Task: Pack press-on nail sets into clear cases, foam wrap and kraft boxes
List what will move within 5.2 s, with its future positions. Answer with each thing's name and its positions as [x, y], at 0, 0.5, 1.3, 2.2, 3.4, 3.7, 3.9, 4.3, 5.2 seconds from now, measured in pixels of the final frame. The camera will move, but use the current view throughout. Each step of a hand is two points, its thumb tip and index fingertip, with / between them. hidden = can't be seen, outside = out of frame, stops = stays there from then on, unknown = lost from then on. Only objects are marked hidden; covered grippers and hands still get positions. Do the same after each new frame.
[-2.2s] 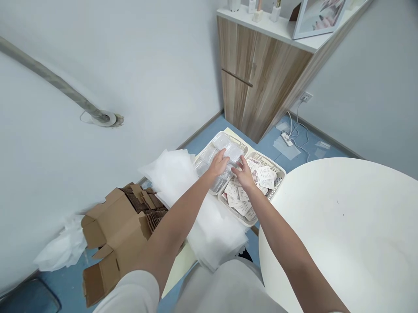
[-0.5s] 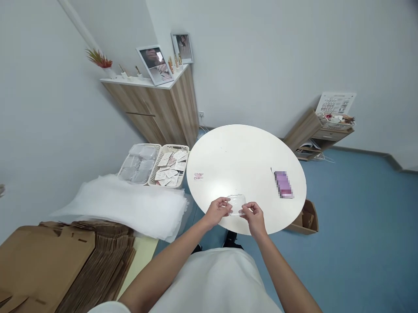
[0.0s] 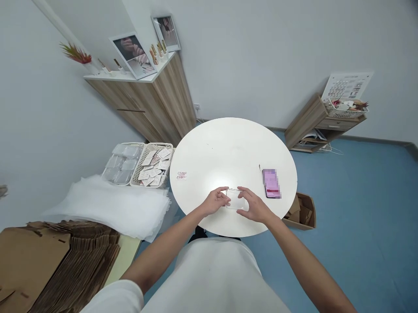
clear plastic hinged case: [235, 199] [236, 196] [233, 193] [235, 190] [231, 195] stops
left hand: [230, 202]/[230, 189] [234, 210]/[236, 186] [230, 206]/[229, 182] [226, 204]/[227, 195] [226, 205]/[225, 197] [226, 206]/[226, 203] [226, 206]/[226, 204] [227, 207]/[227, 201] [184, 188]/[183, 181]
right hand: [240, 212]/[239, 200] [242, 209]/[240, 196] [235, 203]/[234, 188] [243, 182]/[237, 185] [238, 203]/[239, 198] [238, 203]/[238, 197] [238, 204]/[238, 197] [237, 205]/[237, 197] [203, 192]/[203, 185]

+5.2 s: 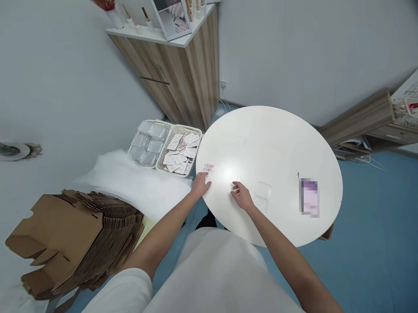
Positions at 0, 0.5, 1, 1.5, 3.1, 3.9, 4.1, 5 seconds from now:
clear plastic hinged case: [262, 197] [262, 197] [262, 197] [262, 197] [260, 196] [269, 199] [274, 200] [276, 201]
pink press-on nail set card: [208, 168] [211, 168] [210, 168] [226, 181] [260, 204] [269, 206] [273, 207] [277, 203]
left hand: [211, 182]/[210, 173] [205, 174]/[206, 160] [204, 174]/[208, 164] [222, 189]/[225, 174] [253, 206]/[255, 199] [263, 205]/[260, 194] [267, 206]/[263, 193] [268, 201]/[265, 193]
right hand: [234, 193]/[233, 183] [215, 176]/[216, 163] [215, 176]/[216, 165] [231, 191]/[234, 176] [268, 211]/[266, 197] [286, 199]/[276, 195] [288, 194]/[282, 191] [292, 200]/[286, 193]

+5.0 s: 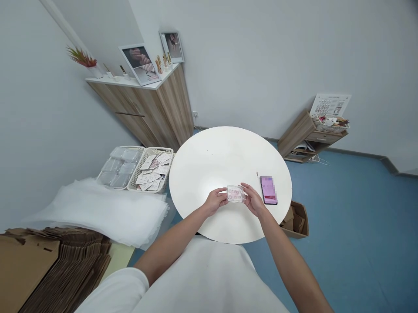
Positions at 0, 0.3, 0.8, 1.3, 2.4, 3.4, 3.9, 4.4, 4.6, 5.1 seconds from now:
clear plastic hinged case: [235, 194] [235, 194] [235, 193] [235, 191] [189, 185] [181, 175] stops
pink press-on nail set card: [235, 195] [235, 194] [235, 193] [235, 191] hidden hidden hidden [180, 174] stops
left hand: [228, 195]/[228, 190] [228, 195]/[228, 190] [230, 195]/[230, 198] [229, 193]/[230, 195] [185, 190]/[184, 186] [180, 182]/[175, 177] [179, 185]/[174, 179] [162, 217]/[162, 212] [147, 228]/[146, 223] [135, 227]/[129, 220]
right hand: [245, 189]/[242, 186] [243, 195]/[243, 191] [243, 194]/[239, 201] [241, 192]/[240, 201] [192, 192]/[193, 184] [183, 181]/[183, 175] [182, 183]/[184, 176] [168, 201]/[167, 199] [158, 215]/[156, 212] [134, 222]/[136, 211]

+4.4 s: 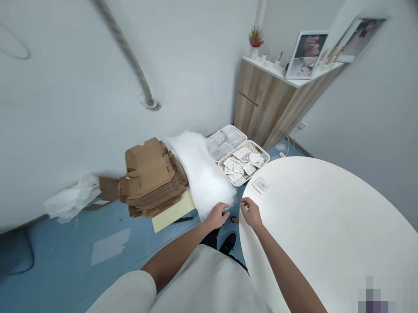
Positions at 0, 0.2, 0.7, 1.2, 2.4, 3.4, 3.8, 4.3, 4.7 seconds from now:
white foam wrap sheet: [202, 172] [202, 172] [199, 168] [199, 169] [272, 231] [313, 251] stops
left hand: [229, 212]/[230, 207] [214, 209]/[215, 203] [206, 196]/[205, 186] [203, 198]/[202, 186] [263, 225]/[256, 207] [273, 262]/[285, 248] [274, 265]/[283, 251] [272, 264]/[283, 250] [272, 260]/[281, 244]
right hand: [242, 205]/[241, 201] [227, 207]/[226, 202] [208, 192]/[212, 184] [210, 183]/[213, 179] [311, 270]/[305, 256] [297, 295]/[305, 284] [295, 288]/[299, 281] [298, 291]/[303, 284] [297, 284]/[301, 273]

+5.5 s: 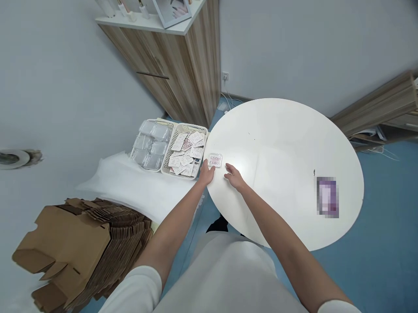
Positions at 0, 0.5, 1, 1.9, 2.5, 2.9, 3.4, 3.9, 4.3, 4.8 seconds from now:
clear plastic hinged case: [215, 160] [215, 160] [237, 172] [282, 212] [280, 211] [280, 211] [280, 211] [280, 211] [276, 209] hidden
pink press-on nail set card: [215, 160] [215, 160] [236, 172] [281, 212] [279, 210] [279, 210] [279, 210] hidden hidden hidden
left hand: [214, 167]/[207, 159] [209, 169]/[207, 160] [224, 180]/[224, 170] [271, 213]/[271, 208] [262, 211]/[263, 198] [259, 221]/[262, 211] [261, 223]/[263, 221] [259, 209]/[258, 211] [260, 206]/[263, 201] [269, 222]/[272, 212]
right hand: [226, 176]/[226, 164] [222, 175]/[223, 161] [247, 189]/[246, 176] [287, 226]/[281, 215] [289, 218]/[288, 204] [285, 230]/[283, 222] [289, 226]/[285, 226] [292, 217]/[289, 218] [286, 213]/[279, 207] [277, 222]/[275, 214]

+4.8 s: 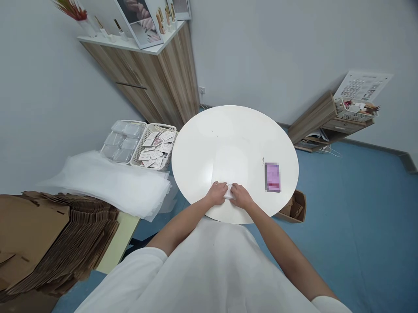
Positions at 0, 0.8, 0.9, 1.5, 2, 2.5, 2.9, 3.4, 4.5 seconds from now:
white foam wrap sheet: [231, 170] [230, 177] [230, 177] [230, 178] [230, 180] [229, 186] [230, 182] stops
left hand: [225, 201]/[228, 193] [220, 191]/[221, 187] [219, 190]/[219, 186] [213, 189]/[212, 190] [220, 197]/[223, 187] [221, 207]/[226, 197] [223, 190]/[224, 191] [220, 181]/[217, 181] [226, 198]/[231, 190]
right hand: [232, 201]/[231, 195] [234, 190]/[233, 189] [236, 191]/[234, 189] [240, 192]/[238, 189] [236, 199]/[236, 194] [233, 210]/[231, 200] [234, 194]/[234, 193] [240, 184]/[237, 185] [242, 194]/[253, 193]

